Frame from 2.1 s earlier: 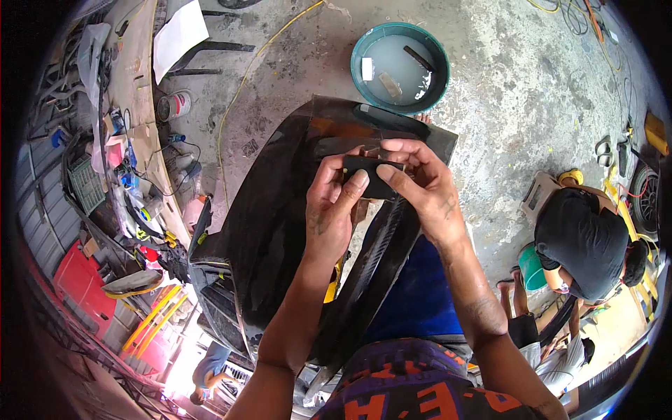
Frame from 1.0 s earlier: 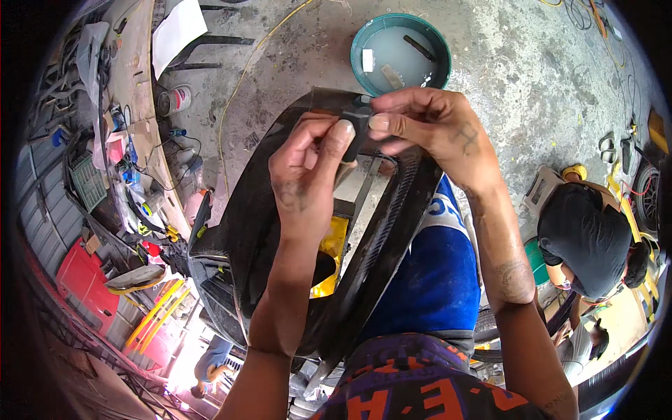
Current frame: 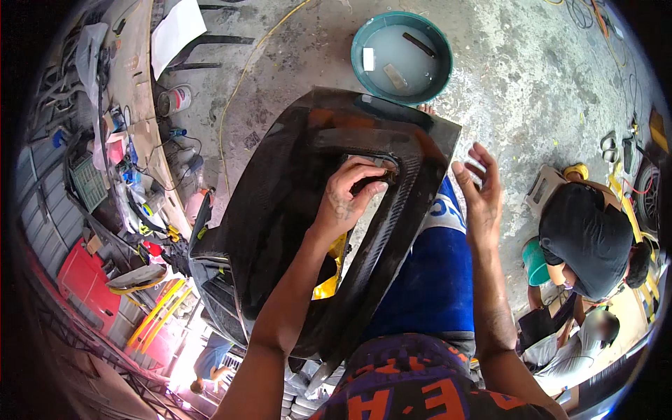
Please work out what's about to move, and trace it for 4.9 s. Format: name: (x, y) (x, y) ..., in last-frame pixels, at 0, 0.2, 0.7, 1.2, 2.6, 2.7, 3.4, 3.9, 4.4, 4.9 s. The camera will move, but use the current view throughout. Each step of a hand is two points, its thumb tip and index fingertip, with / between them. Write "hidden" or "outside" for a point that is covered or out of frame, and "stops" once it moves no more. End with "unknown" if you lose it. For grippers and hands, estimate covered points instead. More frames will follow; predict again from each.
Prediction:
black sandpaper piece: (368, 183) (368, 185) (368, 186) hidden hidden hidden hidden hidden hidden (386, 181)
left hand: (383, 184)/(382, 172) (386, 188)/(383, 178) (389, 180)/(390, 172) (386, 180)/(387, 173) (382, 176)/(389, 171) (379, 173)/(386, 165) (384, 174)/(389, 173) (383, 180)/(389, 177) (380, 173)/(383, 167) (377, 163)/(388, 162)
right hand: (452, 165)/(470, 147) (448, 175)/(434, 172) (430, 176)/(421, 170) (430, 176)/(418, 171) (429, 175)/(418, 171) (428, 174)/(417, 170) (428, 175)/(418, 171) (428, 175)/(420, 171) (431, 176)/(419, 172) (399, 187)/(401, 161)

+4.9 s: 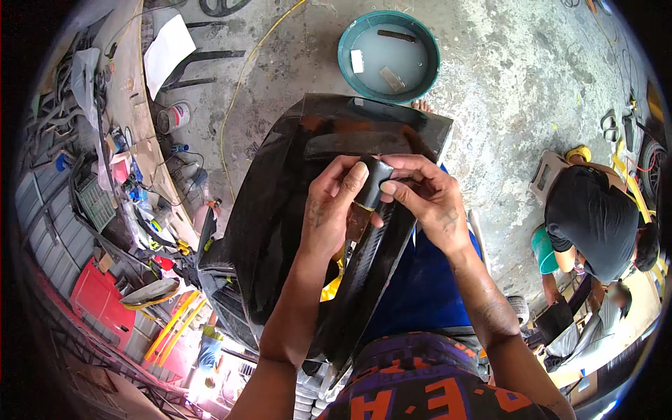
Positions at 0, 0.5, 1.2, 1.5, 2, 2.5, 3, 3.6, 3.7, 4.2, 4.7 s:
black sandpaper piece: (373, 183) (371, 171) (374, 151) (378, 157) (368, 178) (369, 180) (373, 165) (371, 165) (369, 167) (371, 174) (362, 147)
small brown sanding stick: (358, 220) (338, 185) (343, 171) (331, 182) (356, 213) (360, 218) (365, 208) (366, 211) (363, 213) (361, 221) (352, 189)
left hand: (361, 166)/(373, 164) (368, 176)/(353, 140) (362, 168)/(352, 145) (362, 174)/(350, 152) (361, 164)/(370, 153) (346, 162)/(370, 162) (350, 157)/(375, 153) (343, 159)/(372, 157) (342, 159)/(370, 156) (345, 164)/(373, 162) (351, 142)/(370, 127)
right hand: (386, 188)/(386, 162) (386, 170)/(391, 165) (396, 142)/(391, 136) (403, 143)/(391, 135) (384, 163)/(382, 148) (386, 163)/(383, 153) (389, 153)/(392, 143) (380, 171)/(400, 131) (378, 173)/(396, 133) (385, 167)/(379, 145) (384, 132)/(383, 123)

